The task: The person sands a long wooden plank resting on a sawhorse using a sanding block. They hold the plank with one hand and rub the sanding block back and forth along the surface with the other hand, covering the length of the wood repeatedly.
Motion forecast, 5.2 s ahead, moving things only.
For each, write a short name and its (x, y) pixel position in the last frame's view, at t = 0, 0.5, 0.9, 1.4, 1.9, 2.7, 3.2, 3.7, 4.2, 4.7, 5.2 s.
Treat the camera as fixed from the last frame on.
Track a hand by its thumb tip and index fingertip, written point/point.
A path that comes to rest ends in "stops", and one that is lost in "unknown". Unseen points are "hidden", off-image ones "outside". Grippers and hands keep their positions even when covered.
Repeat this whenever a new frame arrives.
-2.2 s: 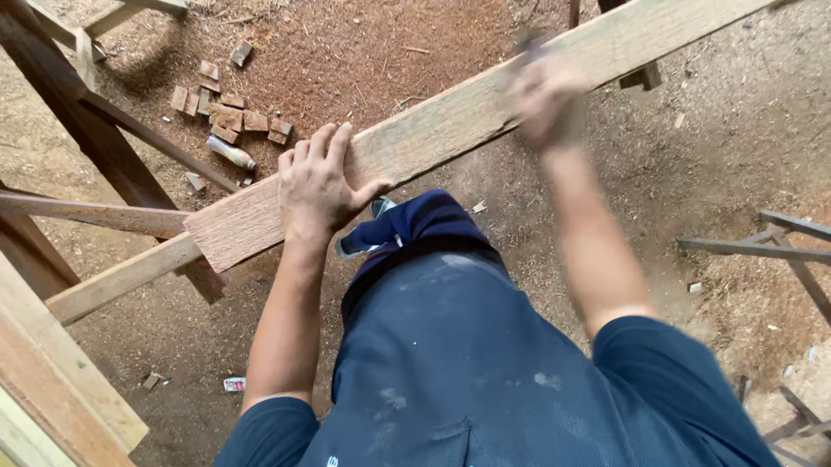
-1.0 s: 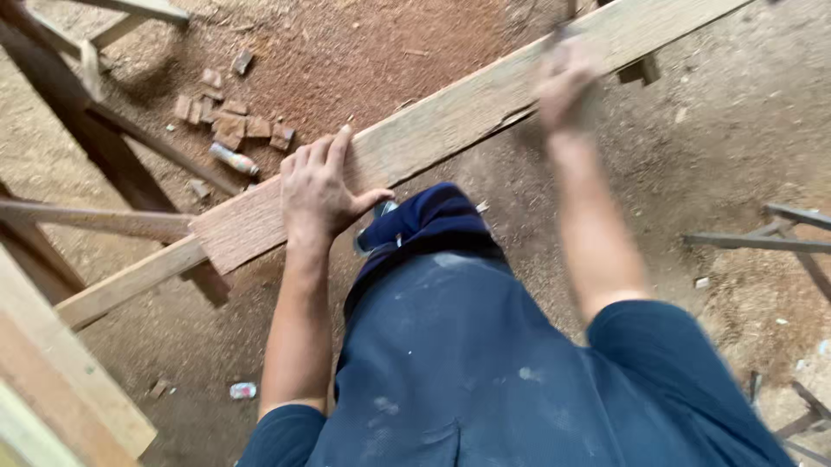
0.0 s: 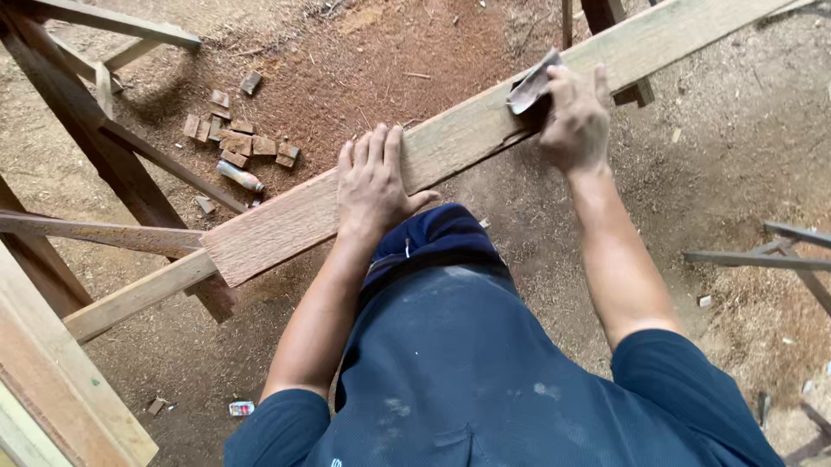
folded gray-brown sandpaper: (532, 86) (559, 80) (564, 79) (565, 60) (586, 37) (452, 143) (464, 116) (488, 103) (568, 65) (603, 49) (607, 74)
long wooden plank: (488, 123) (495, 115) (494, 114) (496, 117) (497, 119) (500, 114) (491, 111) (500, 108) (505, 114) (511, 109) (513, 103)
right hand: (512, 97)/(535, 83) (546, 84)/(553, 76) (581, 83)/(576, 86) (546, 62)/(553, 84) (583, 45)/(580, 70) (475, 147)/(458, 151) (481, 120)/(478, 131) (503, 92)/(490, 100) (573, 62)/(563, 73) (617, 50)/(591, 57) (604, 77)/(604, 71)

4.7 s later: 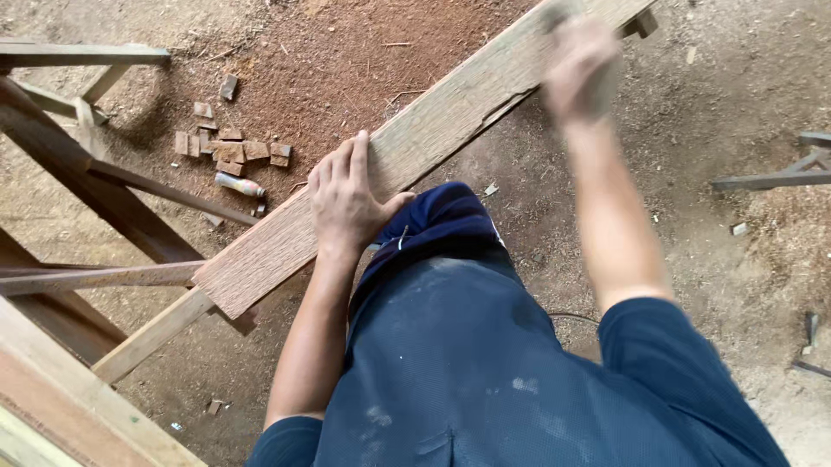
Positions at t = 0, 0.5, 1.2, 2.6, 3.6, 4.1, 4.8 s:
folded gray-brown sandpaper: (556, 18) (564, 44) (377, 172) (388, 134) (452, 85) (484, 52) (380, 158)
long wooden plank: (467, 100) (469, 93) (444, 105) (448, 112) (436, 121) (448, 101) (480, 88)
left hand: (412, 199)/(357, 131) (412, 194)/(359, 129) (359, 190)/(324, 138) (294, 185)/(295, 183) (290, 186)/(295, 184) (298, 183)/(294, 178) (439, 190)/(393, 152)
right hand: (569, 17)/(545, 29) (561, 48)/(561, 42) (410, 175)/(399, 174) (401, 144)/(398, 153) (463, 87)/(453, 93) (496, 51)/(478, 48) (470, 70)/(479, 6)

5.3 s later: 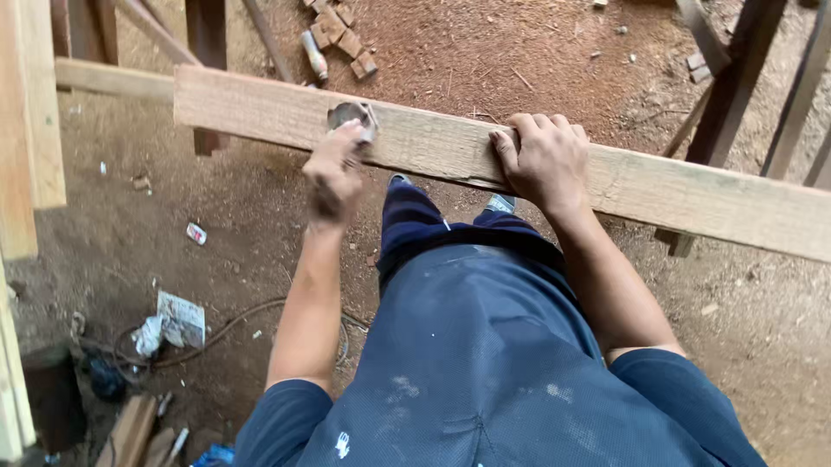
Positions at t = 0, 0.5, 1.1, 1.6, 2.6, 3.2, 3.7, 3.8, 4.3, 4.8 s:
folded gray-brown sandpaper: (352, 121) (389, 128) (430, 135) (392, 119) (478, 151) (312, 102) (327, 103) (316, 102) (272, 93) (340, 117)
long wooden plank: (475, 153) (483, 144) (491, 139) (487, 133) (498, 132) (484, 134) (487, 134) (486, 134) (479, 140) (505, 147)
left hand: (355, 141)/(366, 126) (383, 141)/(369, 122) (454, 161)/(465, 149) (452, 164)/(433, 124) (461, 175)/(476, 151) (310, 107)/(327, 107) (315, 110)/(328, 108) (334, 111)/(348, 107) (283, 95)/(299, 88) (333, 139)/(346, 124)
right hand: (495, 132)/(514, 124) (499, 132)/(519, 118) (504, 137)/(522, 106) (516, 123)/(519, 100) (511, 121)/(512, 100) (508, 122)/(512, 99) (510, 121)/(513, 89) (509, 122)/(515, 87) (495, 143)/(510, 100) (517, 125)/(528, 85)

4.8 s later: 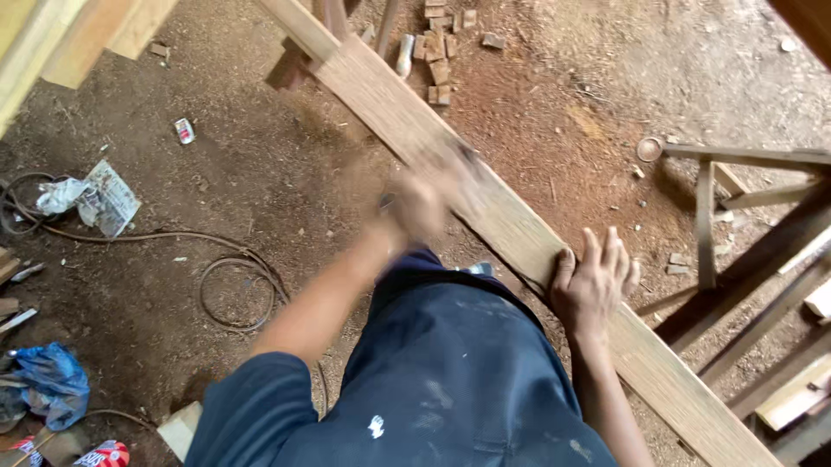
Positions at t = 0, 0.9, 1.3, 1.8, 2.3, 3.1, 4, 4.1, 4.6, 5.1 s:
folded gray-brown sandpaper: (461, 158) (373, 101) (395, 85) (396, 45) (398, 53) (406, 56) (381, 89) (381, 63) (431, 85) (425, 137)
long wooden plank: (543, 257) (558, 278) (567, 269) (578, 256) (582, 256) stops
left hand: (447, 174)/(456, 164) (378, 129)/(395, 120) (391, 98)/(400, 76) (401, 72)/(405, 57) (393, 71)/(403, 54) (409, 74)/(417, 56) (374, 110)/(389, 98) (381, 91)/(386, 67) (425, 92)/(424, 90) (401, 138)/(412, 128)
right hand: (565, 248)/(590, 225) (427, 206)/(476, 135) (432, 197)/(457, 131) (443, 191)/(460, 126) (448, 197)/(462, 131) (446, 197)/(457, 127) (440, 200)/(452, 129) (441, 201)/(454, 129) (442, 199)/(458, 130) (448, 170)/(491, 110)

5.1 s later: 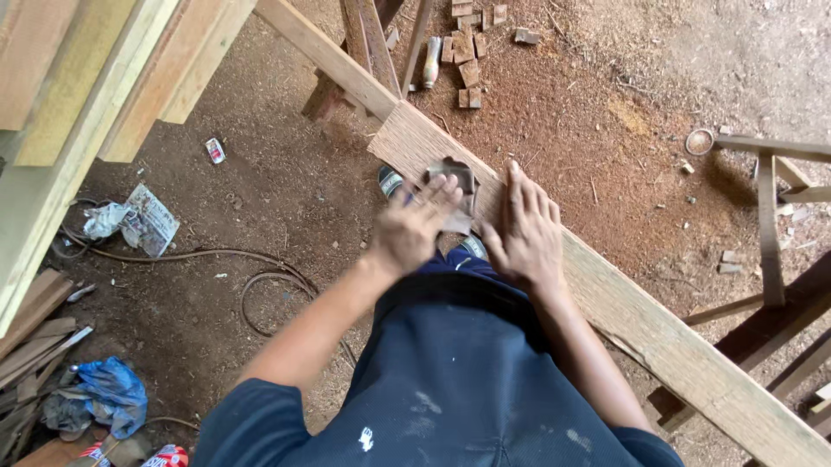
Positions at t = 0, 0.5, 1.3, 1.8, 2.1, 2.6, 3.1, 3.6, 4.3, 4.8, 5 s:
folded gray-brown sandpaper: (452, 189) (408, 116) (548, 260) (651, 358) (526, 251) (600, 330) (602, 340) (549, 262) (611, 311) (615, 306) (565, 254)
long wooden plank: (626, 317) (624, 312) (684, 371) (702, 388) (696, 387) (674, 369) (674, 371) (677, 362) stops
left hand: (428, 193)/(438, 178) (445, 176)/(455, 178) (515, 212)/(521, 177) (521, 211)/(529, 180) (527, 201)/(532, 176) (522, 204)/(526, 183) (519, 203)/(521, 181) (526, 186)/(529, 171) (525, 169)/(539, 154) (479, 224)/(532, 172) (468, 232)/(530, 170)
right hand: (477, 222)/(521, 161) (521, 241)/(562, 162) (521, 268)/(563, 239) (605, 304)/(676, 329) (491, 267)/(548, 247) (548, 298)/(621, 311) (569, 322)/(638, 347) (523, 259)/(566, 240) (510, 263)/(593, 251) (566, 276)/(622, 269) (509, 244)/(583, 238)

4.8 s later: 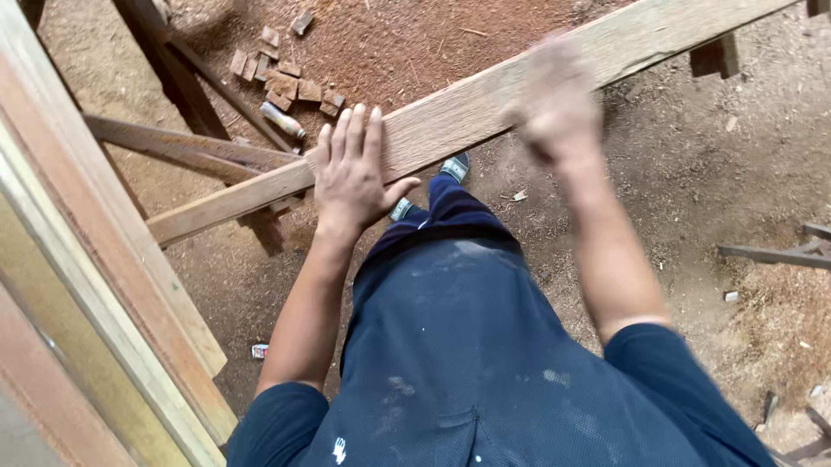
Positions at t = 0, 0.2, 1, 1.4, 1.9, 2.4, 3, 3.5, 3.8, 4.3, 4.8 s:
folded gray-brown sandpaper: (543, 75) (464, 105) (551, 129) (533, 138) (533, 138) (584, 183) (630, 284) (450, 180) (457, 144) (401, 165) (460, 135)
long wooden plank: (618, 44) (619, 39) (620, 52) (555, 43) (436, 39) (483, 97) (528, 153) (597, 94) (587, 83) (588, 71) (590, 66)
left hand: (402, 172)/(368, 105) (408, 184)/(372, 104) (414, 185)/(379, 106) (408, 178)/(354, 110) (442, 196)/(433, 97) (412, 207)/(404, 103) (404, 238)/(368, 138) (388, 153)/(365, 136) (392, 151)/(362, 129) (381, 141)/(365, 127) (379, 139)/(368, 120)
right hand: (496, 109)/(518, 46) (436, 152)/(463, 76) (528, 136)/(569, 93) (646, 182)/(636, 196) (510, 238)/(522, 241) (525, 210)/(540, 192) (531, 266)/(544, 260) (430, 189)/(436, 169) (474, 150)/(468, 134) (438, 166)/(427, 166) (459, 136)/(452, 136)

